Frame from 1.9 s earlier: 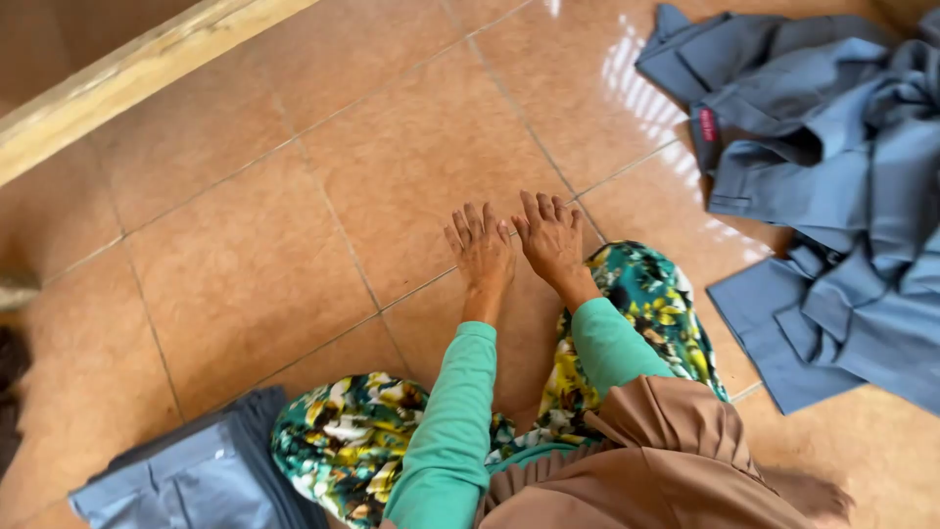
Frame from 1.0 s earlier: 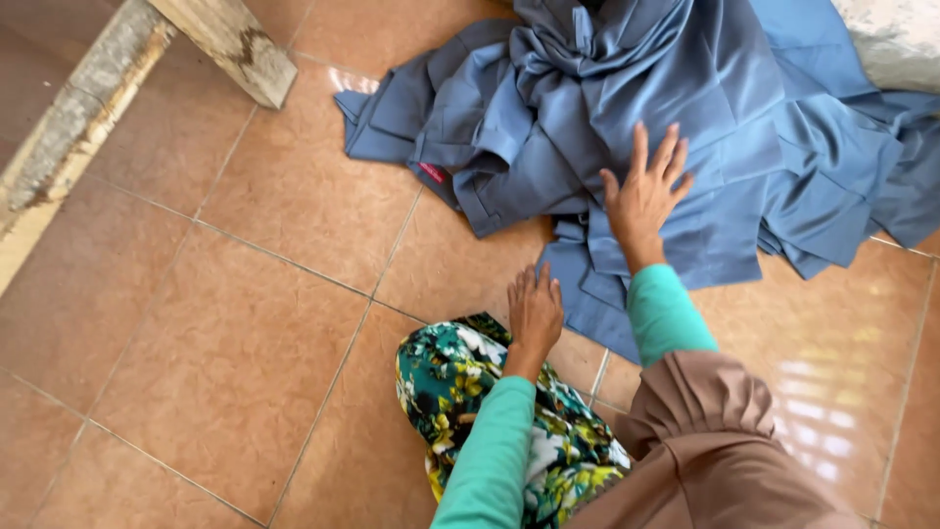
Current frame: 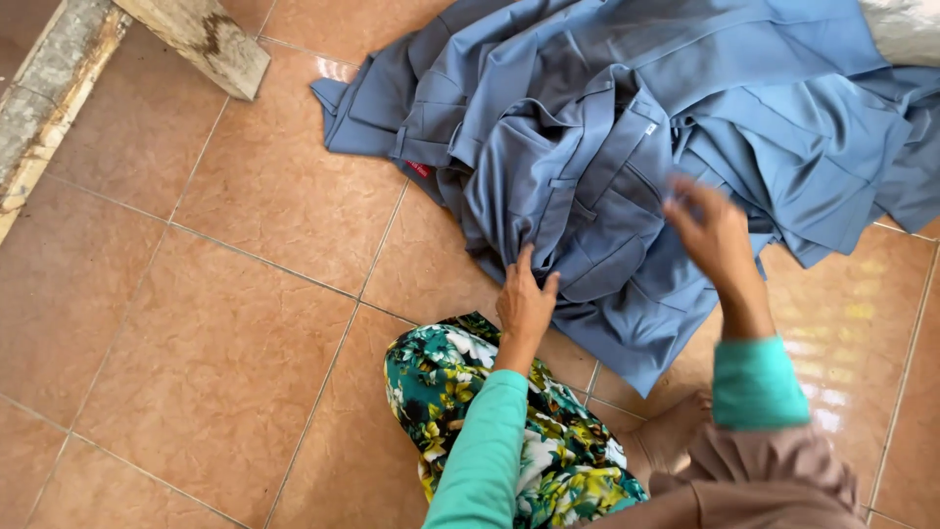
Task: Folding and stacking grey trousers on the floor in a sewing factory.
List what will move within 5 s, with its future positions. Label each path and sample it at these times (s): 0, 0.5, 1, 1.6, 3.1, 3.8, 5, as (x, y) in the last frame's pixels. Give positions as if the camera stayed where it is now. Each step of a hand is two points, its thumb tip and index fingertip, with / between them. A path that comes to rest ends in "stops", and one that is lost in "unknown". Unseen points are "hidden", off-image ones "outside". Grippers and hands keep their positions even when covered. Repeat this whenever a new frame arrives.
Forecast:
grey trousers: (602, 220) (531, 249) (534, 272) (526, 277) (381, 177) (380, 281) (277, 435)
left hand: (556, 275)/(531, 245) (333, 287)/(328, 277) (413, 272)/(409, 257) (373, 287)/(354, 232) (132, 329)/(134, 315) (239, 519)/(236, 503) outside
right hand: (663, 205)/(672, 184) (519, 213)/(526, 179) (438, 275)/(428, 257) (381, 249)/(379, 241) (383, 179)/(370, 161) (343, 336)/(323, 344) (361, 362)/(353, 365)

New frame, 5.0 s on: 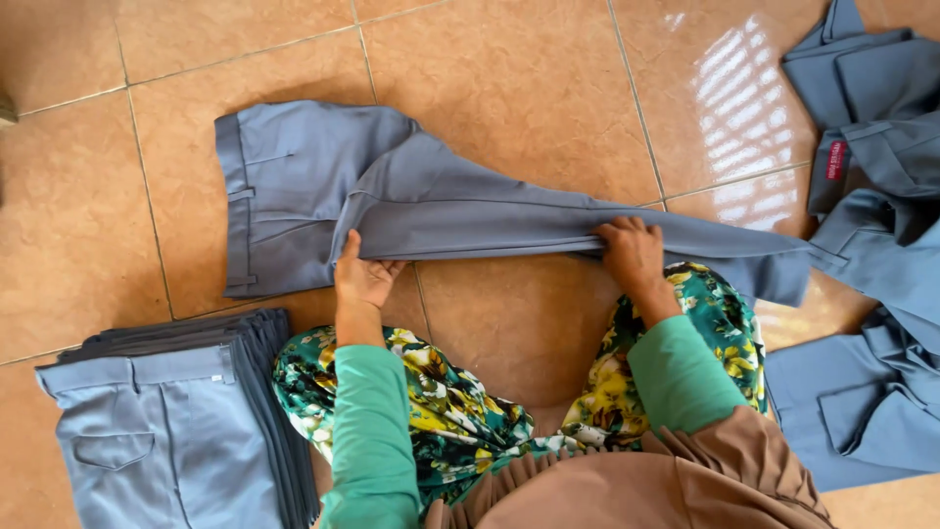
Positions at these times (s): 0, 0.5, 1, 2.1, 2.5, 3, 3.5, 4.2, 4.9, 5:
grey trousers: (455, 206) (400, 191) (412, 230) (399, 195) (401, 202) (405, 203) (408, 206) (413, 208) (423, 205) (443, 205)
left hand: (348, 226)/(375, 230) (226, 230)/(247, 217) (387, 260)/(405, 295) (336, 241)/(341, 259) (414, 265)/(410, 253) (418, 271)/(416, 255) (419, 272)/(419, 268) (432, 281)/(432, 278) (442, 295)/(445, 263) (467, 299)/(469, 262)
right hand: (605, 239)/(597, 234) (584, 228)/(561, 224) (541, 284)/(522, 273) (602, 246)/(577, 242) (620, 209)/(623, 196) (589, 210)/(616, 204) (610, 226)/(629, 215) (614, 226)/(635, 217) (625, 215)/(632, 207) (659, 208)/(655, 197)

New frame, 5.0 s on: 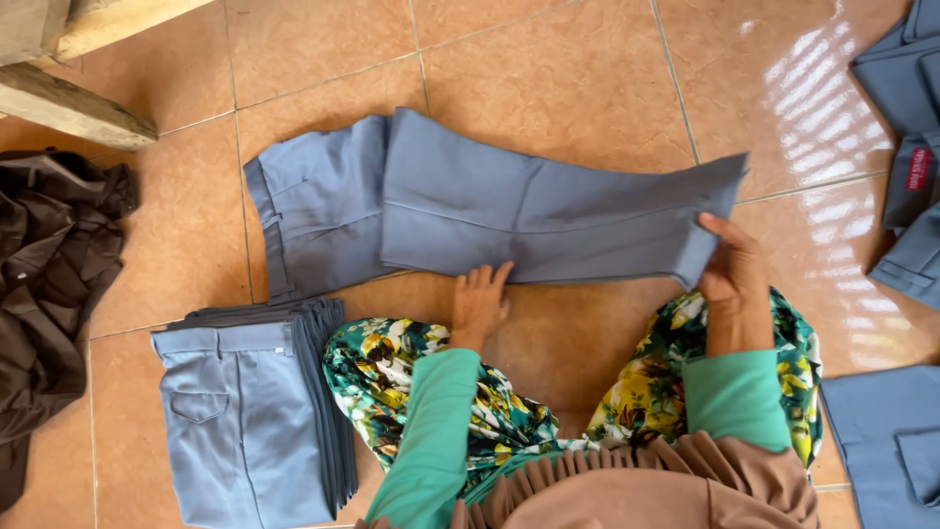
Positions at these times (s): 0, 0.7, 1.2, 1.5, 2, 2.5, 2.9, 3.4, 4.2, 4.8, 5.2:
grey trousers: (485, 209) (489, 209) (482, 214) (480, 213) (544, 211) (536, 215) (532, 232) (536, 238) (525, 242) stops
left hand: (505, 299)/(509, 264) (586, 259)/(580, 242) (473, 243)/(469, 236) (473, 261)/(467, 238) (542, 287)/(548, 253) (501, 228)/(533, 231) (466, 251)/(456, 255) (470, 293)/(442, 267) (487, 258)/(463, 235) stops
right hand: (696, 214)/(695, 204) (591, 169)/(613, 131) (620, 210)/(631, 188) (642, 235)/(674, 212) (684, 190)/(683, 164) (521, 231)/(529, 212) (589, 255)/(601, 226) (622, 265)/(617, 224) (537, 212)/(542, 182) (527, 183)/(537, 148) (625, 224)/(639, 199)

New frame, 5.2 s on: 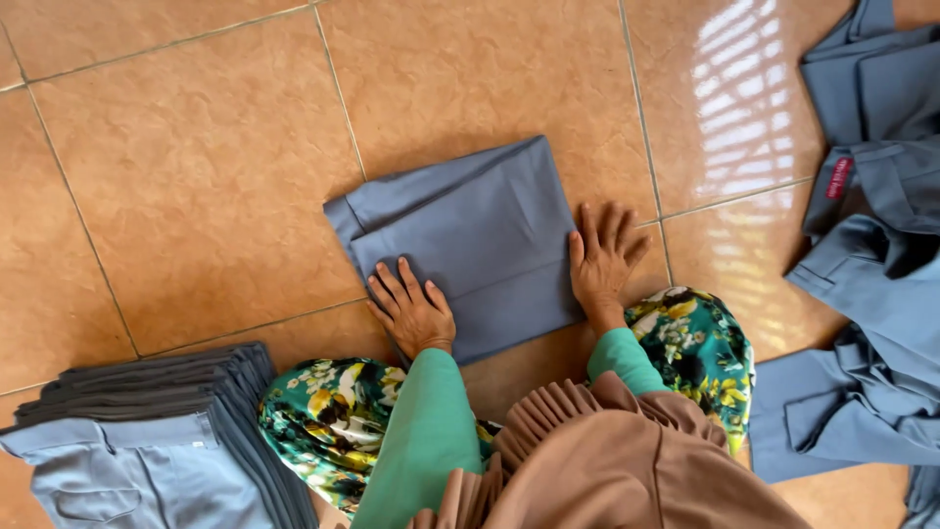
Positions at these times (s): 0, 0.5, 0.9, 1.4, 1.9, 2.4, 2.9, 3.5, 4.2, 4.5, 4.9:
grey trousers: (463, 247) (463, 247) (463, 247) (471, 271) (414, 318) (490, 233) (484, 253) (493, 250) (490, 252) (475, 279) (420, 335)
left hand: (428, 283)/(401, 260) (424, 284)/(397, 262) (414, 303)/(358, 296) (435, 334)/(406, 320) (400, 325)/(360, 309) (461, 310)/(466, 318) (402, 327)/(359, 329) (450, 279)/(438, 248) (496, 345)/(491, 355) (474, 357)/(456, 349) (350, 437)/(339, 379)
right hand: (571, 235)/(586, 205) (543, 287)/(553, 255) (542, 286)/(553, 248) (544, 345)/(543, 283) (498, 357)/(492, 313) (531, 328)/(539, 294) (547, 316)/(564, 289) (530, 282)/(549, 246) (542, 324)/(592, 286) (532, 308)/(538, 293) (514, 245)/(520, 229)

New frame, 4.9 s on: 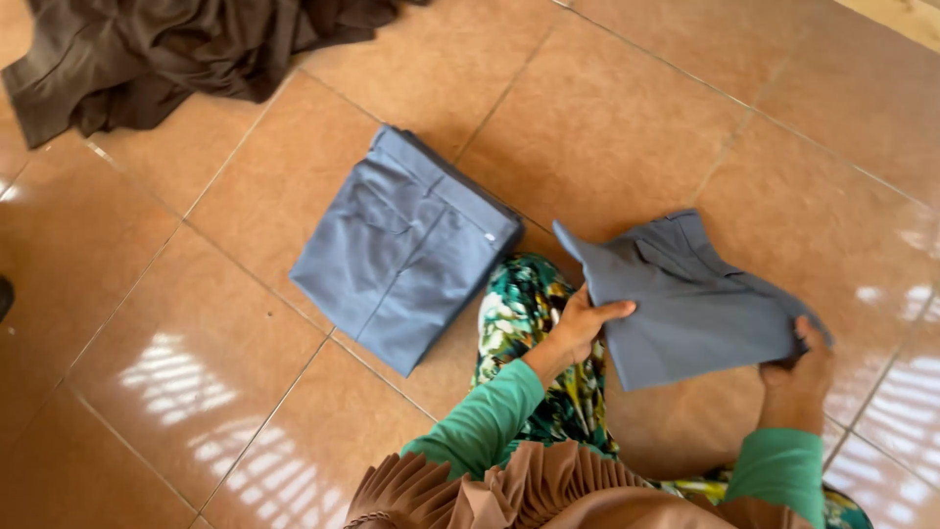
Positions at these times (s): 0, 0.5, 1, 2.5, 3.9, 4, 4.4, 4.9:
grey trousers: (687, 306) (400, 211) (393, 249) (413, 260) hidden hidden hidden hidden
left hand: (633, 306)/(620, 278) (377, 300)/(353, 280) (362, 322)/(341, 310) (553, 222)/(552, 188) (866, 480)/(886, 461) (890, 528)/(918, 514) outside outside
right hand: (794, 318)/(806, 314) (513, 174)/(540, 151) (484, 233)/(507, 211) (563, 228)/(580, 199) (868, 495)/(910, 507) outside outside outside

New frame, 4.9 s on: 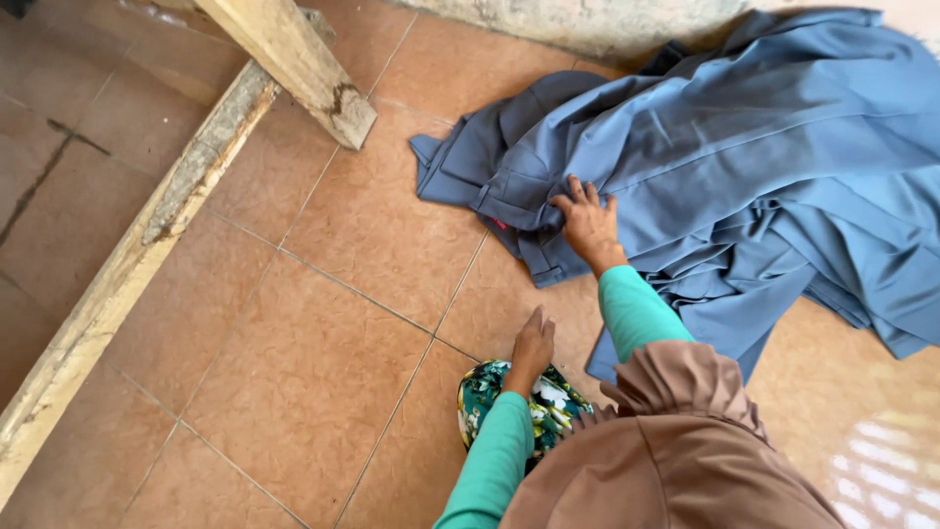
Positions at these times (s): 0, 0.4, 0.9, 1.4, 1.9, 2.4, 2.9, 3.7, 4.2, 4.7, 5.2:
grey trousers: (720, 140) (674, 162) (629, 175) (624, 177) (595, 258) (570, 268) (597, 262) (458, 327) (378, 412) (374, 414) (386, 423)
left hand: (551, 319)/(541, 307) (530, 283)/(508, 252) (483, 284)/(480, 297) (484, 282)/(477, 291) (414, 359)/(409, 367) (394, 348)/(403, 357) (413, 324)/(411, 342) (287, 499)/(297, 517) outside outside outside
right hand: (569, 222)/(554, 204) (484, 170)/(459, 166) (501, 283)/(481, 246) (482, 224)/(480, 219) (432, 344)/(422, 343) (413, 324)/(415, 327) (460, 356)/(462, 347) (385, 425)/(395, 404) (381, 504)/(385, 498) (295, 472)/(295, 484) (367, 511)/(358, 511)

